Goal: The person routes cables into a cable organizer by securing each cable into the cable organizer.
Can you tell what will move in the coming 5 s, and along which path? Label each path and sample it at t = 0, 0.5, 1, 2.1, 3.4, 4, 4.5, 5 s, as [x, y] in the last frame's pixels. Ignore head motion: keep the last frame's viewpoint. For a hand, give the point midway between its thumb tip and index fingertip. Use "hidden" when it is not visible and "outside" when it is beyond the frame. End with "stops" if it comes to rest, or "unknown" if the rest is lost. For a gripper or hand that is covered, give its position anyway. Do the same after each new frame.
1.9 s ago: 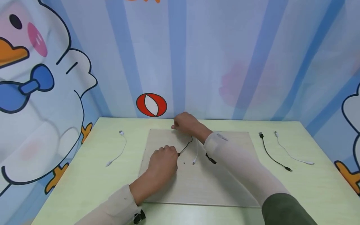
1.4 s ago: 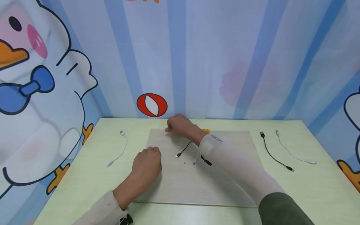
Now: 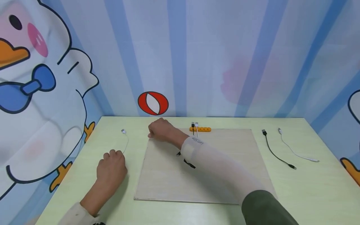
white USB cable: [126, 148] [126, 148] [126, 148] [127, 152] [132, 149] [137, 147] [142, 147] [145, 145]
left hand: [123, 159] [120, 157] [121, 157] [123, 155] [125, 157] [127, 157] [129, 156] [130, 155]
right hand: [153, 134] [144, 135] [136, 139] [132, 141] [140, 139] [151, 135] [157, 133] [161, 132]

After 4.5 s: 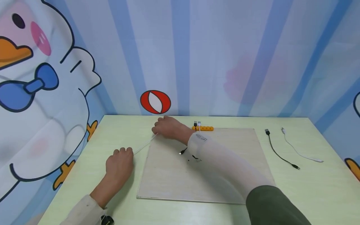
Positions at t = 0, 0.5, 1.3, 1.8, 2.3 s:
white USB cable: [144, 146] [147, 144] [159, 141] [168, 140] [177, 139]
left hand: [131, 155] [132, 154] [144, 154] [154, 153] [164, 152]
right hand: [160, 133] [163, 131] [173, 127] [182, 126] [188, 124]

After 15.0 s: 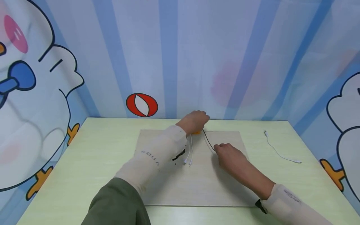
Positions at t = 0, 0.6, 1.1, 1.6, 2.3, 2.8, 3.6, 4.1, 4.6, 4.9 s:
black USB cable: [208, 141] [199, 145] [197, 143] [196, 141] [199, 135] [201, 137] [204, 140] [202, 142] [203, 144] [201, 146]
left hand: [202, 124] [194, 125] [194, 125] [195, 125] [195, 125] [194, 126] stops
right hand: [216, 151] [206, 151] [201, 152] [200, 154] [201, 154] [202, 154] stops

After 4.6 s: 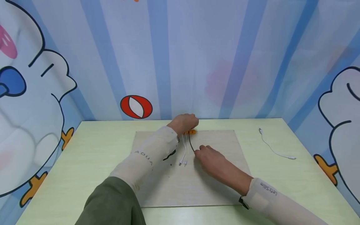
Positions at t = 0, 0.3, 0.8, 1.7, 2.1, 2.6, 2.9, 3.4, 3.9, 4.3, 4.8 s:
left hand: [189, 128] [190, 128] [190, 127] [198, 127] [205, 130] [214, 133] [221, 133] [233, 134] [244, 137] [246, 140] [253, 142]
right hand: [200, 153] [199, 154] [199, 155] [205, 156] [211, 157] [219, 156] [224, 157] [234, 157] [244, 157] [249, 157] [257, 154]

